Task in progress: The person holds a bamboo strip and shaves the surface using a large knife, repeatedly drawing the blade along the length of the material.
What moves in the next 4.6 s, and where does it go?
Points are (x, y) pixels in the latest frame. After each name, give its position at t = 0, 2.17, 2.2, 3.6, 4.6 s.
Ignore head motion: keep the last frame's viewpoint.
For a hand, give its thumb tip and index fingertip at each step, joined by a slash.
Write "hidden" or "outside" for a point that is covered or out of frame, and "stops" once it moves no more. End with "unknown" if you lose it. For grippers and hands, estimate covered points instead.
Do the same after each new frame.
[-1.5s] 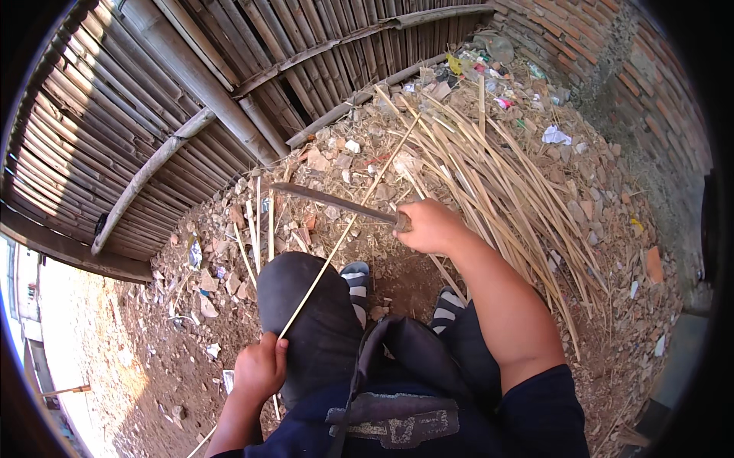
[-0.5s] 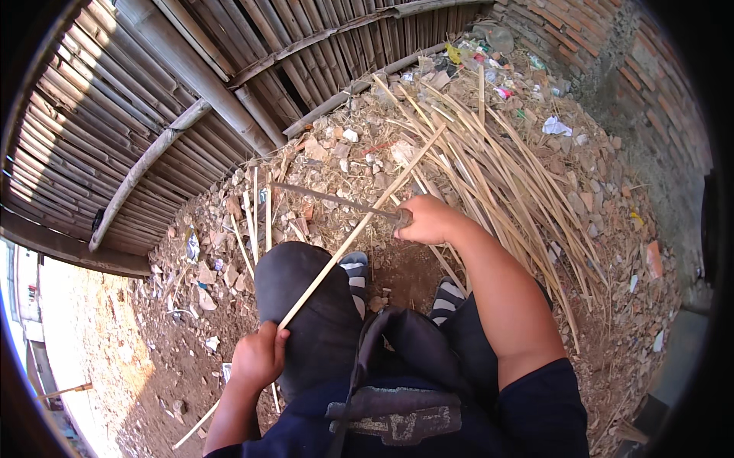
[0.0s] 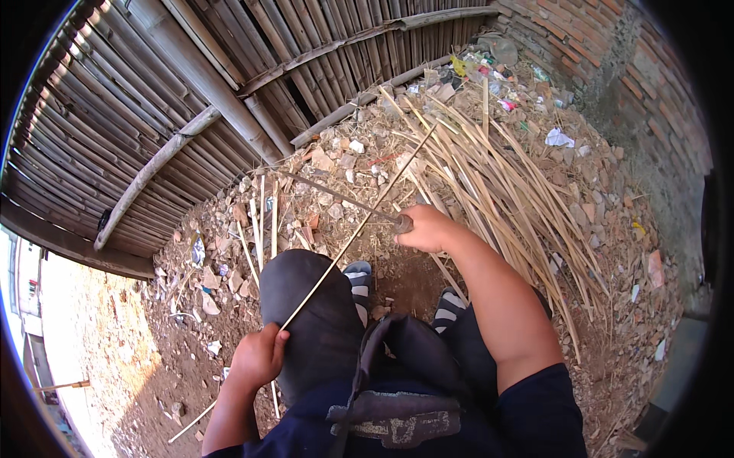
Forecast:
large knife with wooden handle: (346, 199) (346, 212) (346, 214) (329, 213) (359, 181)
right hand: (400, 243)/(400, 228) (400, 252)/(406, 240) (399, 252)/(404, 240) (392, 241)/(395, 228) (409, 218)/(416, 202)

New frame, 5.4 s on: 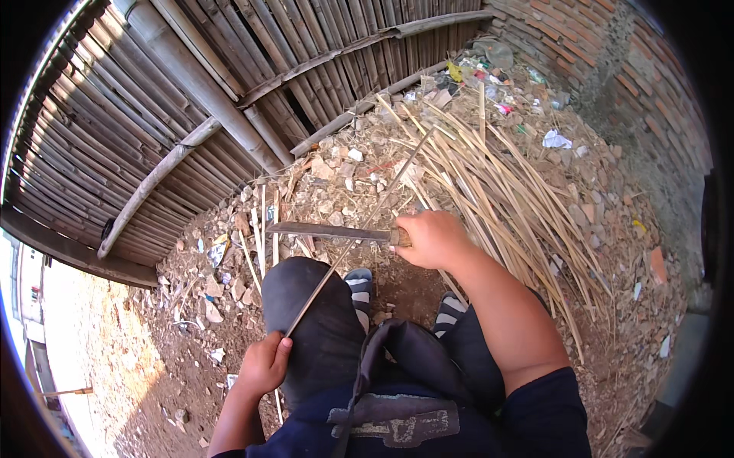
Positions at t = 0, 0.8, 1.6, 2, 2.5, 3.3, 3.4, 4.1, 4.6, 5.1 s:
large knife with wooden handle: (341, 232) (347, 206) (339, 224) (353, 217) (325, 251) (339, 215) (337, 210) (369, 187) (342, 209) (335, 227)
right hand: (400, 250)/(407, 233) (397, 249)/(398, 234) (392, 257)/(393, 245) (403, 250)/(403, 239) (392, 262)/(391, 247) (395, 252)/(396, 232) (390, 247)/(394, 230) (414, 233)/(417, 223) (400, 245)/(400, 228) (400, 245)/(401, 233)

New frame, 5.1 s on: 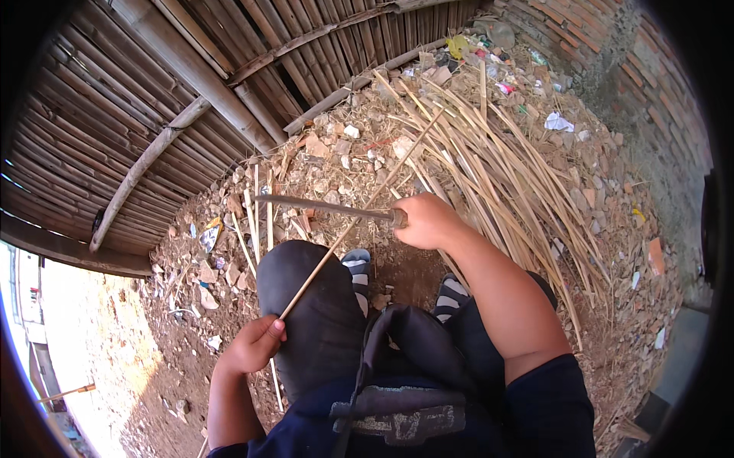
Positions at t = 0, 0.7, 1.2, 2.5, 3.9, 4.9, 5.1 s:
large knife with wooden handle: (333, 207) (313, 228) (354, 167) (353, 169) (359, 154) (333, 213) (323, 228)
long thin bamboo strip: (314, 274) (308, 271) (307, 266) (324, 196) (329, 206) (301, 280) (305, 285)
left hand: (279, 321)/(282, 342) (277, 322)/(280, 343) (275, 316)/(280, 338) (298, 310)/(265, 267) (306, 318)/(274, 273) (274, 342)/(273, 342) (280, 342)/(278, 347)
right hand: (402, 226)/(403, 213) (392, 236)/(390, 220) (400, 215)/(403, 197) (400, 214)/(408, 196) (424, 198)/(432, 179) (401, 232)/(406, 216) (391, 244)/(395, 223)

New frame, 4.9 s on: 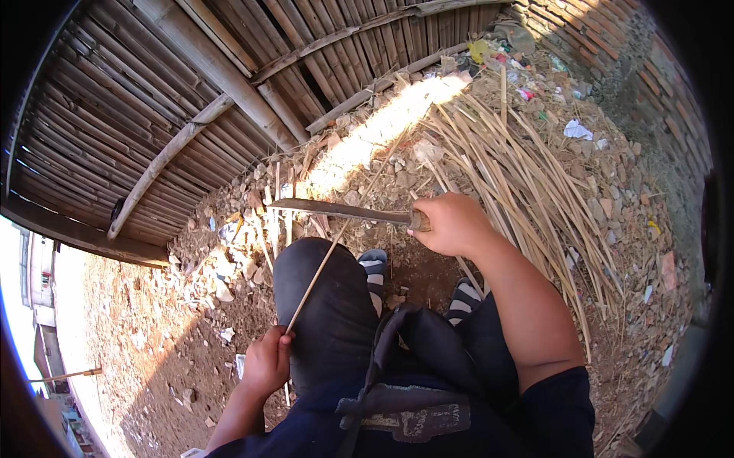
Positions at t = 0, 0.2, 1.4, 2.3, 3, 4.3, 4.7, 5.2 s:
large knife with wooden handle: (351, 212) (340, 227) (375, 168) (417, 139) (376, 176) (430, 108) (350, 211) (350, 195)
long thin bamboo strip: (317, 276) (321, 281) (326, 274) (333, 265) (332, 267) (329, 269) stops
left hand: (286, 334)/(285, 335) (293, 335)/(290, 340) (292, 327)/(288, 338) (282, 320)/(287, 339) (279, 319)/(283, 338) (280, 337)/(287, 354) (284, 353)/(284, 355) (288, 331)/(282, 333)
right hand: (416, 233)/(422, 218) (406, 244)/(411, 224) (429, 215)/(432, 203) (445, 196)/(451, 188) (438, 215)/(439, 202) (445, 178)/(458, 163) (419, 236)/(418, 215) (414, 222)/(417, 207)

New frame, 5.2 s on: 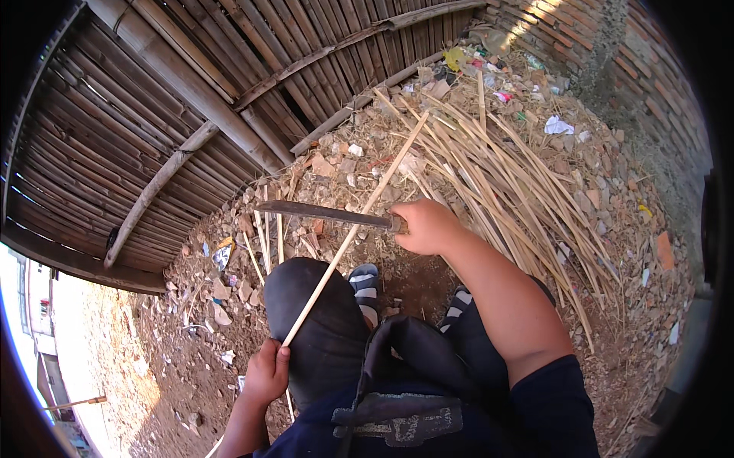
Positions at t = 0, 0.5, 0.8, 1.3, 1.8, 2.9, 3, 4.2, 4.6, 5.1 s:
large knife with wooden handle: (333, 214) (332, 207) (345, 193) (337, 220) (354, 190) (353, 192) (345, 195) (354, 169) (352, 191) (342, 200)
long thin bamboo strip: (318, 291) (317, 284) (318, 288) (320, 290) (319, 289) (321, 293) (321, 293) (316, 258) (321, 287) (316, 282)
right hand: (395, 235)/(398, 220) (395, 234)/(395, 219) (405, 228)/(406, 213) (405, 236)/(405, 225) (407, 228)/(404, 206) (413, 226)/(414, 214) (412, 226)/(413, 213) (413, 214)/(413, 198) (411, 228)/(410, 215) (412, 228)/(410, 215)

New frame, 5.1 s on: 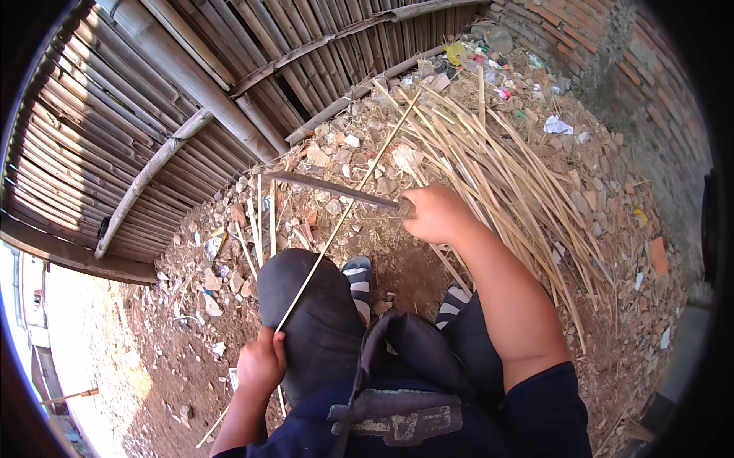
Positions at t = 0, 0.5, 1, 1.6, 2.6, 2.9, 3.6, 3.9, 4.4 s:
large knife with wooden handle: (341, 190) (323, 234) (356, 185) (339, 197) (375, 164) (319, 219) (349, 179) (398, 148) (393, 152)
right hand: (412, 222)/(410, 209) (402, 239)/(396, 224) (407, 228)/(408, 214) (396, 233)/(398, 222) (411, 219)/(414, 210) (395, 233)/(393, 221) (412, 222)/(413, 211) (433, 205)/(436, 195) (426, 207)/(430, 197)

